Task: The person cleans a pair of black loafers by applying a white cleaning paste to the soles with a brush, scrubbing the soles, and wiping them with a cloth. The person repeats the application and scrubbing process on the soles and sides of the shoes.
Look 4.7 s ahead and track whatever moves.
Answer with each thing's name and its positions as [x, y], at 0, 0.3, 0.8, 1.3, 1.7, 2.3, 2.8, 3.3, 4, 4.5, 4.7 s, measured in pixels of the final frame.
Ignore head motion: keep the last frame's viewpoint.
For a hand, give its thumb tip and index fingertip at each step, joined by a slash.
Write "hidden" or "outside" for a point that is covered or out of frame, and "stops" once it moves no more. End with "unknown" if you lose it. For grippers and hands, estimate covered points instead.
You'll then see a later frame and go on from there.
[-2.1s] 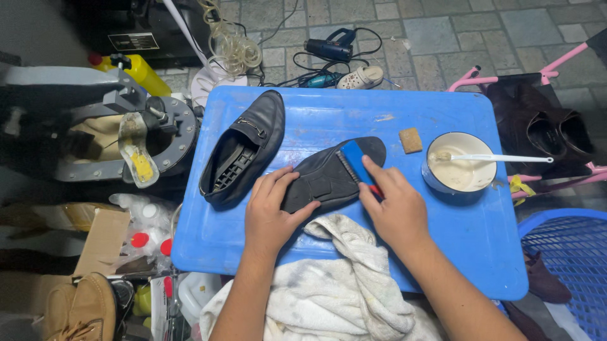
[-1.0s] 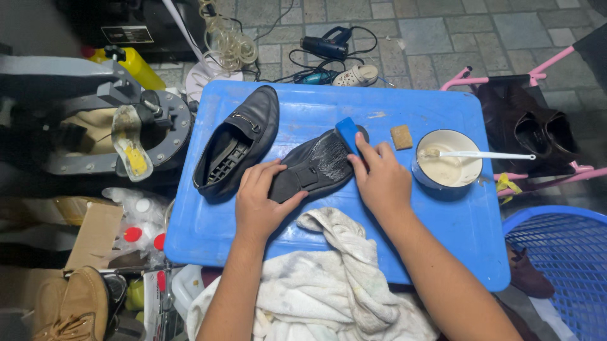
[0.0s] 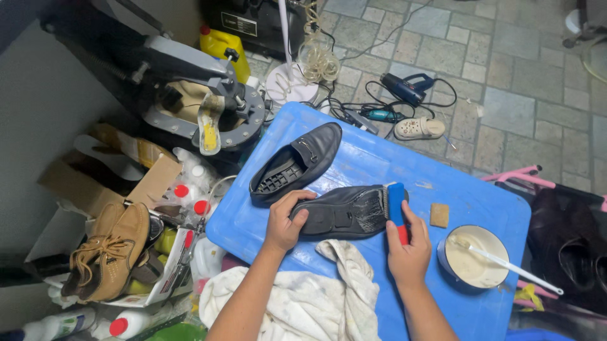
black loafer: [343, 212] [343, 207] [347, 218] [350, 236] [350, 236] [350, 236] [350, 236] [360, 229] [356, 227] [348, 230] [347, 227]
blue and red scrub brush: [397, 211] [399, 206] [401, 212] [421, 216] [414, 207] [405, 203] [393, 222] [489, 265] [494, 265] [408, 230] [396, 225]
blue plastic box lid: [368, 225] [368, 225] [368, 225] [368, 225] [385, 243] [369, 239] [367, 246] stops
left hand: [308, 210]/[311, 197] [305, 202]/[311, 195] [301, 212]/[310, 202] [249, 185]/[238, 183] [246, 193]/[244, 186] [232, 211]/[230, 204] [287, 238]/[279, 218] [344, 247]/[334, 206] [337, 241]/[327, 208] [331, 240]/[327, 213] [329, 238]/[327, 214]
right hand: [389, 225]/[405, 205] [390, 220]/[406, 201] [393, 226]/[410, 208] [413, 231]/[431, 214] [408, 223]/[423, 205] [401, 222]/[414, 202] [388, 235]/[406, 213] [499, 290]/[501, 257] [496, 288]/[503, 258] [402, 249]/[418, 233] [388, 237]/[403, 226]

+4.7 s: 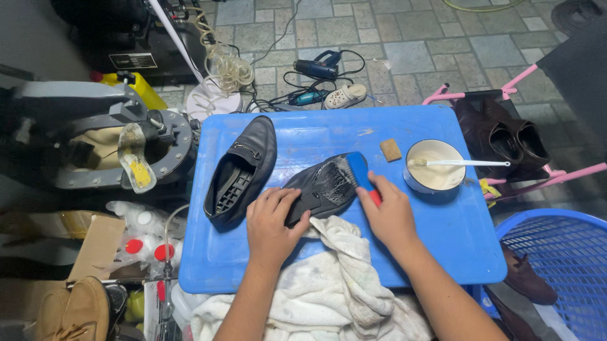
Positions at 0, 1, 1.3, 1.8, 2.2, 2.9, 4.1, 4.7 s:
black loafer: [319, 189] [324, 184] [322, 185] [321, 181] [323, 182] [325, 176] stops
blue and red scrub brush: [363, 177] [373, 166] [355, 174] [357, 167] [354, 181] [358, 186] [373, 167] [348, 176]
left hand: [308, 213]/[297, 191] [308, 210]/[298, 190] [308, 210]/[298, 189] [309, 203]/[297, 183] [308, 207]/[295, 177] [308, 208]/[294, 182] [307, 209]/[292, 184] [307, 208]/[290, 179]
right hand: [360, 190]/[370, 176] [371, 174]/[380, 163] [355, 190]/[362, 175] [356, 181]/[363, 162] [356, 197]/[361, 178] [361, 201]/[365, 182] [369, 178]/[378, 163] [350, 193]/[355, 175]

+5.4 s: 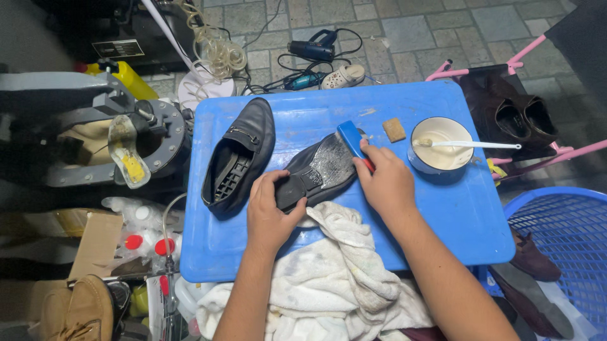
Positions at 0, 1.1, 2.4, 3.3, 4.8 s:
blue and red scrub brush: [355, 145] [352, 158] [353, 169] [354, 160] [342, 169]
right hand: [353, 159]/[360, 143] [354, 174]/[359, 157] [357, 186]/[361, 170] [355, 184]/[360, 167] [347, 188]/[349, 170]

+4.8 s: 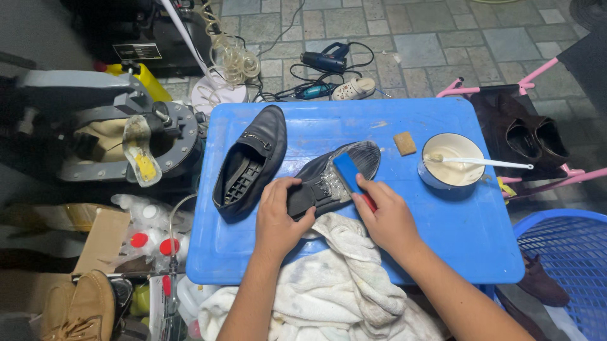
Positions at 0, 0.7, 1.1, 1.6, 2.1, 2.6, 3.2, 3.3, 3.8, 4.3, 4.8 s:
blue and red scrub brush: [352, 178] [335, 180] [350, 189] [376, 166] [386, 155] [345, 189] [335, 177] [349, 170] [334, 179] [348, 186] [335, 201]
left hand: [312, 210]/[297, 182] [312, 210]/[297, 184] [311, 211]/[296, 183] [311, 211]/[296, 184] [314, 211]/[297, 184] [313, 212]/[295, 181] [315, 213]/[293, 196] [315, 215]/[292, 198] [317, 212]/[295, 190] [314, 213]/[295, 182] [316, 212]/[296, 188]
right hand: [356, 198]/[359, 180] [344, 199]/[343, 181] [356, 205]/[357, 187] [377, 181]/[383, 168] [384, 166]/[393, 156] [350, 204]/[352, 186] [358, 188]/[347, 174] [365, 176]/[358, 167] [346, 195]/[344, 180] [348, 201]/[353, 187] [340, 222]/[343, 207]

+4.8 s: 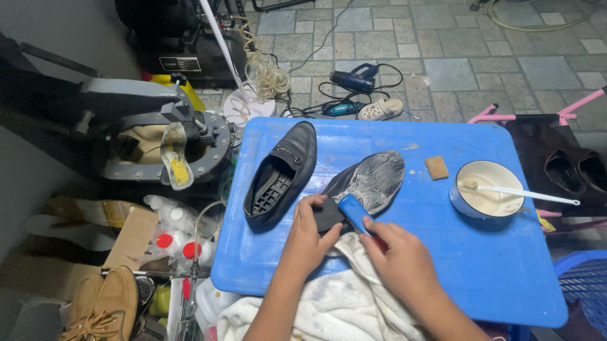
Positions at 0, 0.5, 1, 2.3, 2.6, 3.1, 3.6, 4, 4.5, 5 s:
black loafer: [360, 189] [357, 187] [354, 188] [356, 182] stops
blue and red scrub brush: [358, 217] [361, 215] [375, 201] [343, 191] [359, 210] [353, 210] [347, 201] [376, 189] [362, 190] [361, 215]
right hand: [363, 239]/[366, 224] [365, 236]/[368, 219] [373, 214]/[380, 203] [347, 213]/[349, 197] [363, 235]/[367, 218] [360, 237]/[362, 219] [352, 225]/[354, 209] [375, 207]/[381, 193] [364, 210]/[369, 194] [362, 232]/[369, 218]

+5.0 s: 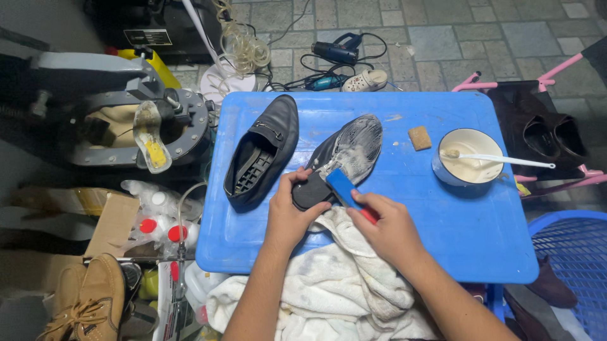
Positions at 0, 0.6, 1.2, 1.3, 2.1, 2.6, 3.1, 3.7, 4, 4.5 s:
blue and red scrub brush: [348, 194] [354, 178] [340, 184] [351, 193] [329, 173] [338, 180] [355, 193] [370, 158] [356, 176] [375, 163]
right hand: [349, 212]/[356, 197] [358, 192]/[361, 178] [347, 205]/[350, 191] [352, 210]/[356, 198] [334, 191]/[337, 180] [344, 199]/[347, 184] [357, 211]/[363, 195] [369, 173]/[379, 161] [357, 192]/[363, 177] [371, 178]/[381, 164]

